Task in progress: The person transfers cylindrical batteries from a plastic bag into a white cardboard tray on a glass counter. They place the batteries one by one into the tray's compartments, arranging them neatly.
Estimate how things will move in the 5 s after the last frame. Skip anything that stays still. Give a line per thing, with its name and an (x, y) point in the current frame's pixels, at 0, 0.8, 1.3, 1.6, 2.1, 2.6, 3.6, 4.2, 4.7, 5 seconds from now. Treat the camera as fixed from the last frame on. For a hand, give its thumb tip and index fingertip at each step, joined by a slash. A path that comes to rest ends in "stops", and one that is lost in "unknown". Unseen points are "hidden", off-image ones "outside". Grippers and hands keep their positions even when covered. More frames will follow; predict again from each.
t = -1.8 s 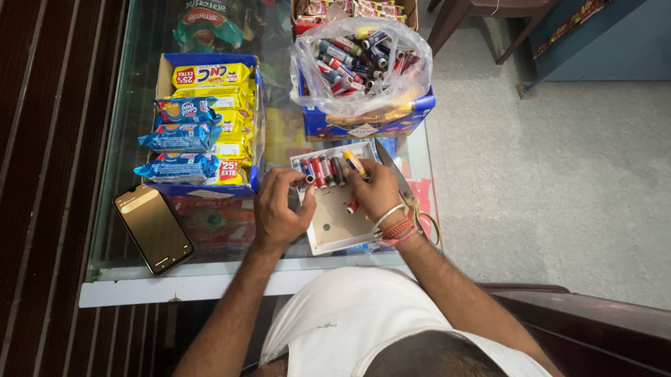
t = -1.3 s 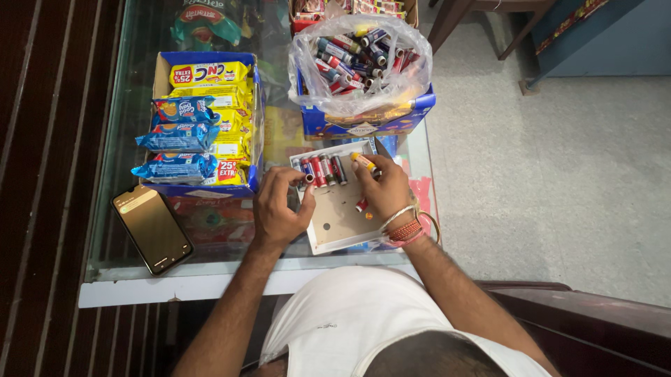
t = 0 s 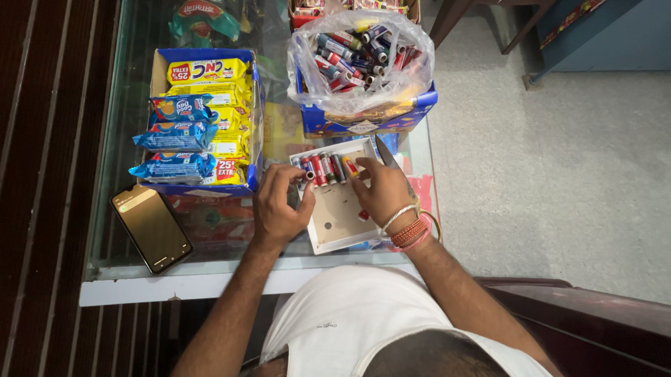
red battery: (364, 215) (364, 215) (364, 215) (364, 181) (365, 154) (355, 160) stops
dark blue battery: (309, 176) (309, 175) (309, 175) (308, 174) (309, 174) (309, 175) (312, 176) (324, 180) (335, 198) (334, 200)
right hand: (352, 178)/(358, 161) (347, 191)/(350, 189) (342, 191)/(349, 193) (367, 159)/(367, 160) (373, 154)/(369, 144) (358, 163)/(362, 157) (323, 191)/(319, 164) (326, 197)/(321, 164) (328, 208)/(328, 195) (334, 210)/(328, 199)

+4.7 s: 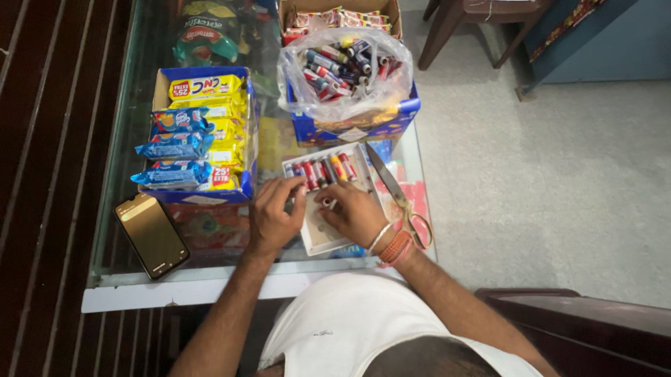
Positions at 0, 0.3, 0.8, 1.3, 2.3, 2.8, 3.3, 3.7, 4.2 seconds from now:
dark blue battery: (328, 203) (327, 205) (329, 205) (359, 171) stops
left hand: (301, 191)/(302, 179) (303, 191)/(302, 180) (308, 198)/(307, 181) (306, 199)/(302, 179) (303, 198)/(295, 171) stops
right hand: (322, 213)/(321, 201) (328, 215)/(322, 204) (327, 216)/(324, 204) (357, 175)/(360, 154) (366, 176)/(369, 165) (357, 88)/(362, 76) (329, 98)/(330, 51) (331, 104)/(330, 54) (334, 111)/(331, 59)

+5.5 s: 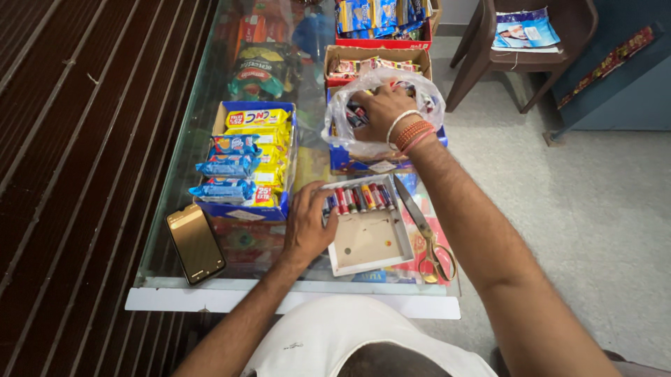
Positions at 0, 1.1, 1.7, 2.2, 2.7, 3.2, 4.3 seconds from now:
maroon battery: hidden hidden hidden (336, 225) (337, 238) (336, 237) (309, 248)
light blue battery: hidden hidden hidden (325, 224) (327, 237) (326, 234) (303, 248)
left hand: (334, 211)/(330, 190) (335, 211)/(332, 191) (339, 211)/(337, 196) (314, 189)/(336, 188) (322, 197)/(340, 199) (322, 200)/(340, 196) (308, 213)/(318, 214)
right hand: (359, 135)/(355, 99) (365, 110)/(359, 93) (360, 171)/(361, 153) (321, 236)/(317, 210) (329, 226)/(330, 190) (352, 201)/(346, 187) (346, 228)/(330, 211)

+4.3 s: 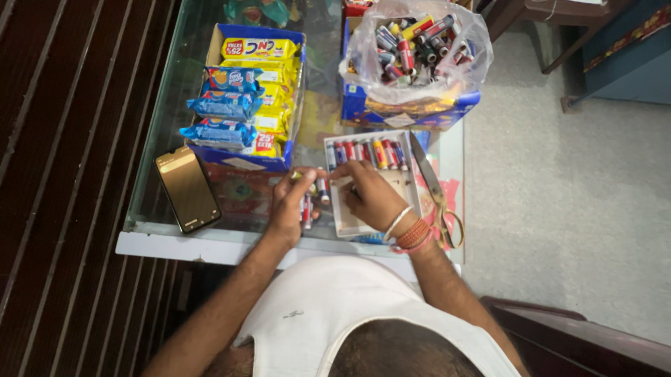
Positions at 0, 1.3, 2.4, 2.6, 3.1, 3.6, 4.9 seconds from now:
black battery: (353, 192) (339, 193) stops
gray-purple battery: (323, 190) (322, 187) (326, 184) (331, 183) (370, 180) (355, 190) hidden
olive yellow battery: (302, 180) (302, 180) (306, 185) (307, 186) (306, 185) (307, 186) (338, 168)
light blue battery: (301, 212) (301, 210) (302, 211) (303, 211) (300, 211) (301, 210) (308, 199)
left hand: (310, 174)/(320, 176) (310, 174)/(318, 175) (312, 176)/(324, 174) (312, 178)/(325, 175) (310, 177)/(320, 177) (312, 177)/(323, 178) (336, 200)/(337, 180)
right hand: (350, 194)/(334, 174) (355, 189)/(357, 165) (325, 199)/(336, 173) (326, 194)/(337, 166) (372, 193)/(378, 179) (359, 198)/(362, 178) (343, 171)/(344, 157)

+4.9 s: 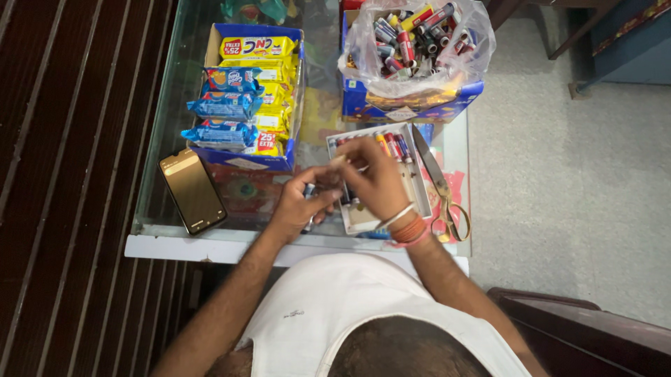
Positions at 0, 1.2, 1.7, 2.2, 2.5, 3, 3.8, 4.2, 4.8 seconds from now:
olive yellow battery: (338, 162) (369, 183) stops
maroon battery: (310, 220) (308, 212) (311, 207) (347, 188) (368, 176) (383, 174) (380, 174) stops
light blue battery: (308, 195) (302, 193) (303, 203) (332, 179) (326, 160) (337, 183) stops
left hand: (337, 195)/(337, 175) (325, 182)/(332, 169) (321, 178)/(328, 165) (346, 159)/(348, 140) (340, 152)/(335, 135) (347, 181)/(347, 158) (348, 183)/(349, 164) stops
right hand: (342, 166)/(343, 151) (379, 181)/(381, 167) (370, 183)/(375, 168) (349, 180)/(356, 155) (372, 176)/(377, 152) (386, 178)/(388, 156) (384, 181)/(387, 162) stops

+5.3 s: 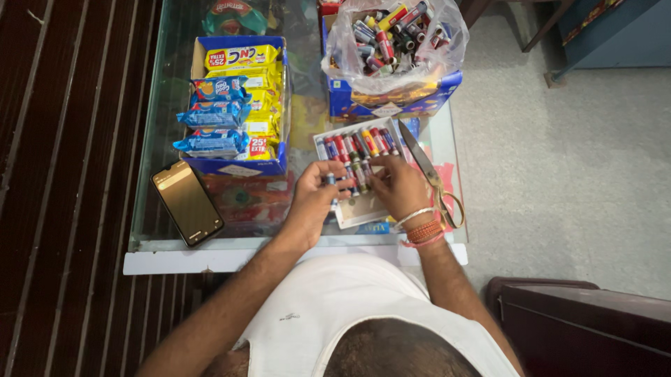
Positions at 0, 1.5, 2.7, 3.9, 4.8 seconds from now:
light blue battery: (331, 187) (394, 163) (378, 172) stops
left hand: (339, 185)/(340, 167) (339, 186)/(334, 160) (333, 182)/(323, 155) stops
right hand: (372, 178)/(373, 163) (395, 174)/(402, 153) (382, 178)/(386, 168) (387, 52)/(396, 38) (363, 66)/(354, 43)

